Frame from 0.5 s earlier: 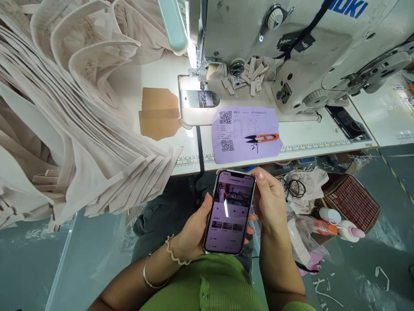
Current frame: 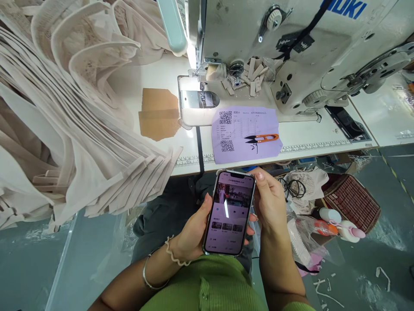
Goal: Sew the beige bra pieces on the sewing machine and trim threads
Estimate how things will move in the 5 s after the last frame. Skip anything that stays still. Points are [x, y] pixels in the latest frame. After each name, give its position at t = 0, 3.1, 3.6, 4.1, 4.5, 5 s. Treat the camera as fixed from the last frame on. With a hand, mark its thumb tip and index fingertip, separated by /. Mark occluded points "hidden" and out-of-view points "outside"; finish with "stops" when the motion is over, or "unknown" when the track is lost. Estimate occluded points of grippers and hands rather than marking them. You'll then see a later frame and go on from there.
left hand: [211, 189]/[250, 205] [197, 193]/[251, 213] [201, 190]/[247, 209] [201, 189]/[248, 210] [203, 190]/[241, 206] [202, 188]/[245, 207]

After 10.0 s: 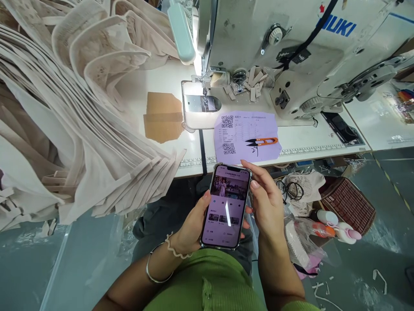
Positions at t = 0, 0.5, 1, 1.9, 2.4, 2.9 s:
left hand: [213, 189]/[245, 196] [209, 188]/[244, 196] [212, 192]/[244, 198] [225, 223]/[238, 197] [224, 204]/[241, 199] [213, 191]/[244, 198]

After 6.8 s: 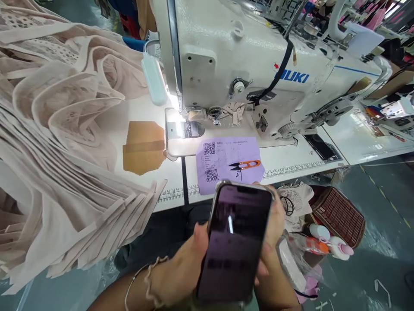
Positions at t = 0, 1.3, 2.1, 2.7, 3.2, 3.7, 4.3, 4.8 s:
smartphone in clear case: [234, 244] [220, 216] [215, 208] stops
right hand: [271, 196]/[250, 189] [242, 176]/[233, 189] [234, 171]/[228, 185] [234, 171]/[227, 184] [235, 171]/[229, 186] stops

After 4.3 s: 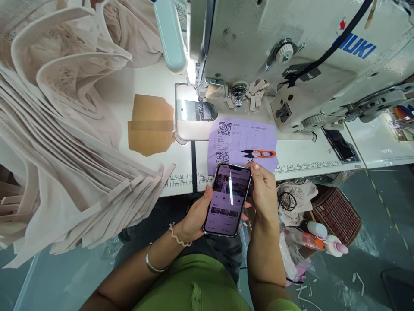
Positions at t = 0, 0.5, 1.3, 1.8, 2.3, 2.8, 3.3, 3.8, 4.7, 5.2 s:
left hand: [211, 182]/[243, 196] [210, 182]/[243, 196] [210, 182]/[242, 194] [211, 181]/[239, 194] [211, 180]/[239, 194] [213, 180]/[241, 192] [217, 180]/[240, 187] [226, 194]/[242, 198] [218, 182]/[236, 178] [219, 182]/[236, 179]
right hand: [253, 162]/[242, 179] [253, 163]/[243, 179] [254, 165]/[236, 170] [236, 178]/[235, 165] [237, 177]/[236, 165] [237, 177]/[235, 164] [237, 177]/[235, 165] [238, 176]/[234, 166] [229, 183]/[237, 153] [226, 183]/[236, 152]

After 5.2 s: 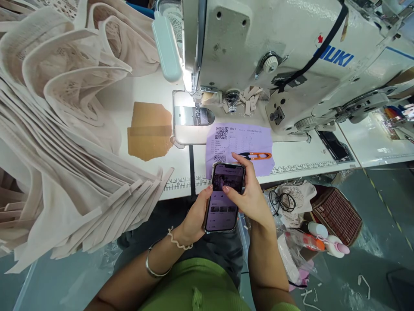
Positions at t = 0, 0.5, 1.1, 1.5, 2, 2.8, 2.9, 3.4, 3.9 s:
left hand: [216, 184]/[234, 181] [214, 182]/[238, 186] [225, 212]/[239, 188] [224, 197]/[239, 187] [211, 179]/[240, 189] stops
right hand: [223, 185]/[232, 155] [244, 172]/[233, 156] [248, 170]/[237, 156] [246, 170]/[236, 157] [243, 174]/[234, 158] stops

